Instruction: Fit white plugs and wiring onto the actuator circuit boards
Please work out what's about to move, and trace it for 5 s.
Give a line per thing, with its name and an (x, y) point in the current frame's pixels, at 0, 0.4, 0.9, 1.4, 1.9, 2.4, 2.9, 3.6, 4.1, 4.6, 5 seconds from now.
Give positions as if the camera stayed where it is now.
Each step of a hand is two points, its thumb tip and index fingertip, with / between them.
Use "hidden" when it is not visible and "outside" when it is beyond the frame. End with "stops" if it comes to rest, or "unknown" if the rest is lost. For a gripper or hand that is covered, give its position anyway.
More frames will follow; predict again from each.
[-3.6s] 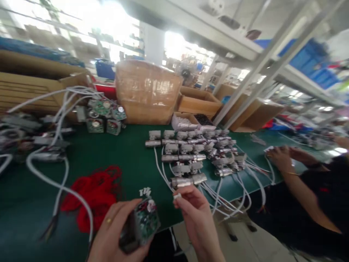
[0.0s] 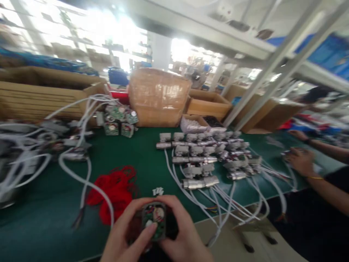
grey valve actuator with open circuit board: (154, 221) (153, 226) (154, 225) (154, 225) (153, 227) (153, 231) (151, 227) (155, 226) (156, 224) (155, 221) (155, 220)
small white plug: (149, 224) (150, 226) (152, 229) (152, 229) (153, 229) (155, 231) (154, 226) (155, 224) (157, 223) (156, 215) (155, 215)
thin red sealing ring: hidden hidden hidden hidden hidden (120, 174) (125, 172) (158, 178) (139, 171) (147, 180) (142, 191)
left hand: (155, 225)/(153, 208) (154, 224)/(154, 208) (146, 212)/(153, 207) (158, 223)/(153, 207) (155, 246)/(153, 209) (156, 254)/(153, 213) (155, 249)/(153, 208) (158, 247)/(153, 207) (160, 248)/(153, 206) (162, 240)/(136, 189) (162, 242)/(150, 195)
right hand: (152, 234)/(152, 204) (155, 234)/(154, 207) (156, 235)/(154, 206) (158, 235)/(154, 207) (170, 205)/(158, 192) (127, 175)/(123, 175) (126, 166)/(128, 169) (160, 164)/(165, 165) (145, 168)/(148, 170) (144, 169)/(150, 169) (138, 187)/(143, 188)

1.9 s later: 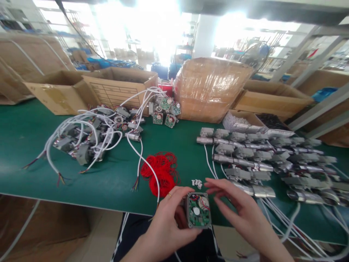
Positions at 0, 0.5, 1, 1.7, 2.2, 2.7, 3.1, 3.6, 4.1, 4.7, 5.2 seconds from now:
grey valve actuator with open circuit board: (198, 210) (198, 213) (196, 209) (199, 209) (200, 209) (198, 205) (199, 205) (199, 204) (200, 202) (221, 204) (223, 208)
small white plug: (196, 211) (198, 214) (197, 209) (197, 207) (198, 207) (198, 200) (197, 200) (196, 199) (198, 198) (219, 195) hidden
thin red sealing ring: hidden (166, 155) (173, 155) (209, 167) (184, 157) (197, 166) (190, 175) (200, 170) (200, 168) (221, 167) (220, 167)
left hand: (197, 226)/(197, 194) (197, 233)/(197, 198) (198, 229)/(197, 193) (200, 228)/(196, 192) (201, 230)/(195, 192) (204, 225)/(179, 172) (203, 225)/(192, 182) (202, 225)/(193, 185) (206, 222)/(183, 174) (226, 218)/(215, 191) (211, 183)/(212, 190)
right hand: (214, 196)/(204, 181) (172, 158)/(169, 157) (175, 150)/(175, 153) (214, 154)/(217, 157) (190, 155)/(192, 157) (196, 155)/(200, 157) (195, 170)/(199, 171) (204, 161)/(209, 164) (208, 153)/(210, 157) (233, 149)/(233, 155) (230, 148)/(230, 152)

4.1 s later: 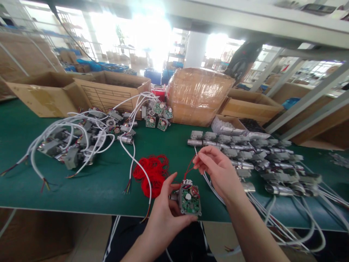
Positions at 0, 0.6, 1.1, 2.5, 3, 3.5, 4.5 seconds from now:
grey valve actuator with open circuit board: (190, 199) (209, 200) (209, 203) (209, 203) (209, 203) (213, 202) (194, 206)
small white plug: (188, 196) (207, 193) hidden hidden hidden hidden (192, 204)
thin red sealing ring: (189, 167) (207, 165) (207, 166) (197, 165) (232, 166) (220, 186) (213, 202)
left hand: (195, 218)/(174, 175) (214, 213)/(204, 190) (200, 181)/(201, 187) (179, 165)/(178, 168) (149, 159)/(149, 157) (207, 199)/(206, 190) (187, 219)/(190, 193)
right hand: (195, 153)/(198, 157) (217, 149)/(217, 155) (215, 148)/(215, 152) (214, 160)/(215, 165) (243, 162)/(241, 166) (233, 188)/(229, 191) (225, 188)/(223, 198)

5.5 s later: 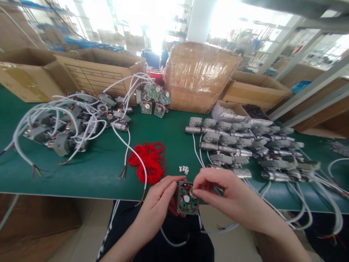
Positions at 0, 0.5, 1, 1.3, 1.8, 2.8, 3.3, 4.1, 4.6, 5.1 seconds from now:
thin red sealing ring: (188, 191) (186, 191) (187, 194) (187, 196) (187, 195) (187, 197) (187, 199) (188, 198) stops
left hand: (179, 182)/(188, 183) (178, 184)/(188, 187) (181, 183)/(189, 187) (182, 183)/(188, 188) (182, 184)/(188, 188) (181, 185)/(187, 188) (181, 184)/(189, 186) (182, 187)/(187, 177) (182, 206)/(183, 178) (184, 209)/(183, 177)
right hand: (191, 191)/(197, 200) (190, 185)/(193, 193) (189, 183)/(188, 191) (187, 183)/(186, 190) (186, 180)/(187, 188) (185, 181)/(184, 187) (194, 186)/(197, 189) (192, 203)/(187, 189) (190, 212)/(187, 186) (189, 211)/(186, 183)

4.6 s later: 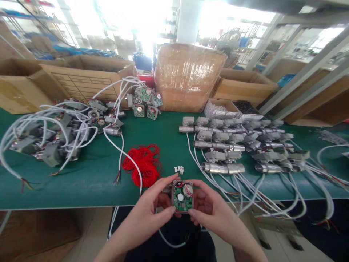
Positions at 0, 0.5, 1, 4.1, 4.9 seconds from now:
grey valve actuator with open circuit board: (183, 197) (182, 195) (184, 194) (253, 163) (253, 163)
left hand: (177, 207)/(178, 178) (179, 210)/(178, 178) (176, 211)/(179, 182) (162, 184)/(164, 187) (118, 122)/(112, 118)
right hand: (185, 212)/(182, 187) (184, 212)/(181, 183) (183, 211)/(180, 180) unknown

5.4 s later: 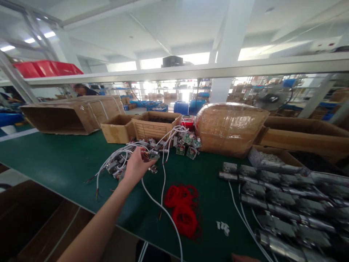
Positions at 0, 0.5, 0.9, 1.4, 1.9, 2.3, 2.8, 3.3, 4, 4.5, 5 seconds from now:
grey valve actuator with open circuit board: (151, 158) (177, 208) (218, 250) (226, 249) (224, 252) (223, 253) (223, 250) (225, 254) (222, 252) (222, 252) (222, 245)
left hand: (155, 159)/(147, 151) (178, 216)/(167, 191) outside/(207, 234) (216, 260)/(218, 246) (208, 247)/(219, 252) (207, 252)/(218, 250) (209, 255)/outside (225, 259)/outside outside/(229, 238) outside/(223, 234) outside/(212, 231)

